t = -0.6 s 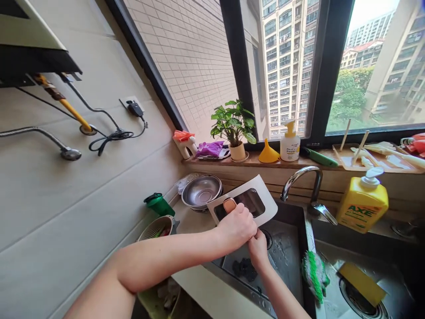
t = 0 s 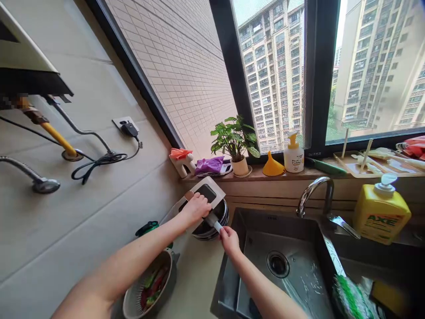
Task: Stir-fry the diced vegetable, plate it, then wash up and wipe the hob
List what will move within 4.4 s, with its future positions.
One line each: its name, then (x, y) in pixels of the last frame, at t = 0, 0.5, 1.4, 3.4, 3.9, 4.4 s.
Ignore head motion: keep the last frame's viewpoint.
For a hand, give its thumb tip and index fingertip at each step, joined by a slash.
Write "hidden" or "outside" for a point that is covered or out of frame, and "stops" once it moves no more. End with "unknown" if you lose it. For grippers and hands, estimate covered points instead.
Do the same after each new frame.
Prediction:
white dish brush: (215, 223) (229, 231) (247, 251) hidden hidden (266, 241)
left hand: (207, 208)/(205, 210) (214, 224)/(214, 224) (208, 231)/(212, 228) (187, 198)/(184, 195) (193, 192)/(192, 185) (177, 189)/(178, 189)
right hand: (219, 224)/(218, 230) (232, 233)/(229, 236) (254, 262)/(254, 263) unknown

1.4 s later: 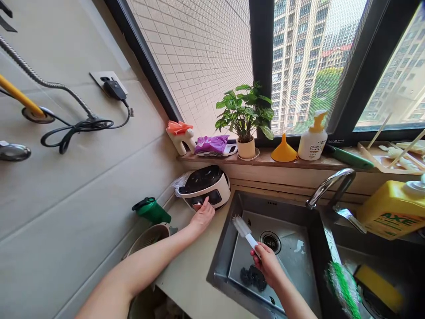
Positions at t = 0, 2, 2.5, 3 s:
white dish brush: (247, 235) hidden hidden (268, 227)
left hand: (208, 212)/(212, 209) (186, 177)/(183, 174) (192, 171)/(191, 164) (175, 167)/(176, 167)

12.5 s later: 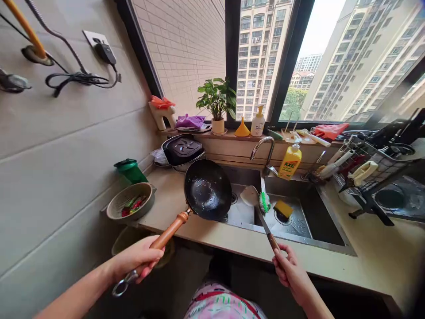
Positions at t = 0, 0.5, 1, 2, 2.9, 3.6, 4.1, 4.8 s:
black wok with wooden handle: (207, 190) (216, 185) (221, 187) (230, 190) stops
metal spatula with wooden handle: (260, 215) (241, 217) (235, 209) (248, 182) (252, 184) (249, 193) (235, 199) (251, 201)
left hand: (167, 254)/(161, 253) (178, 202)/(182, 201) unknown
right hand: (274, 246)/(275, 247) (248, 219)/(248, 219) (250, 212)/(251, 213) (271, 177)/(271, 178) (267, 179)/(268, 183) (252, 196)/(250, 193) (242, 201)/(237, 196) (266, 201)/(255, 198)

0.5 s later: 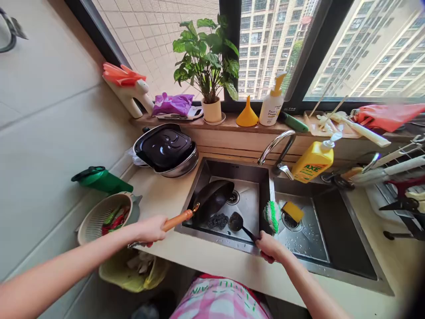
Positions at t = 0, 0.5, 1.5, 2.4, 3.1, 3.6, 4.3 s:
black wok with wooden handle: (212, 200) (220, 199) (231, 197) (231, 196) (230, 196) (228, 194) (228, 193)
metal spatula with wooden handle: (244, 229) (237, 218) (253, 184) (259, 191) (254, 197) (237, 207) (257, 211)
right hand: (255, 242)/(254, 241) (256, 232)/(258, 234) (284, 181)/(284, 181) (281, 190)/(282, 196) (259, 207)/(256, 200) (247, 217)/(240, 207) (278, 220)/(263, 211)

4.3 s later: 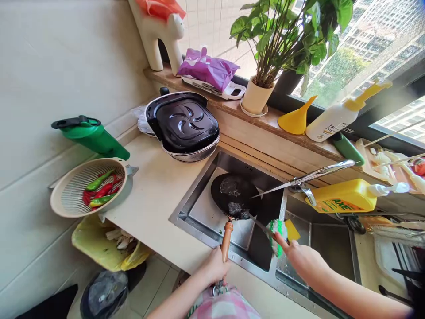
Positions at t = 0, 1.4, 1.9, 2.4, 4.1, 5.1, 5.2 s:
metal spatula with wooden handle: (262, 226) (236, 212) (241, 208) (253, 210) hidden (259, 219) (259, 219)
left hand: (228, 265)/(226, 258) (228, 262)/(226, 256) (230, 263)/(226, 255) (227, 267)/(224, 254) (221, 271)/(220, 256) (214, 214)/(220, 208) (224, 215)/(229, 211)
right hand: (287, 248)/(270, 230) (253, 233)/(245, 218) (268, 234)/(253, 215) (271, 233)/(263, 218) unknown

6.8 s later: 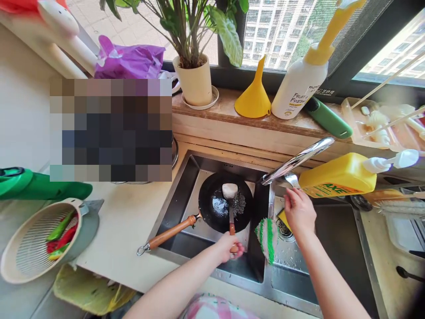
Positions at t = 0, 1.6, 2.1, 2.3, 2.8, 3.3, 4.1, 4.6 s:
metal spatula with wooden handle: (231, 213) (216, 212) (210, 217) (211, 224) (212, 223) (216, 213) stops
dark steel wool scrubber: hidden hidden (232, 193) (228, 208) (228, 210) (228, 195) (226, 196) (225, 201)
left hand: (243, 238)/(238, 236) (202, 232)/(207, 230) (172, 245)/(193, 234) (169, 250)/(191, 239) (183, 246)/(195, 234) (192, 236)/(201, 224) (196, 235)/(203, 223) (196, 234)/(201, 222)

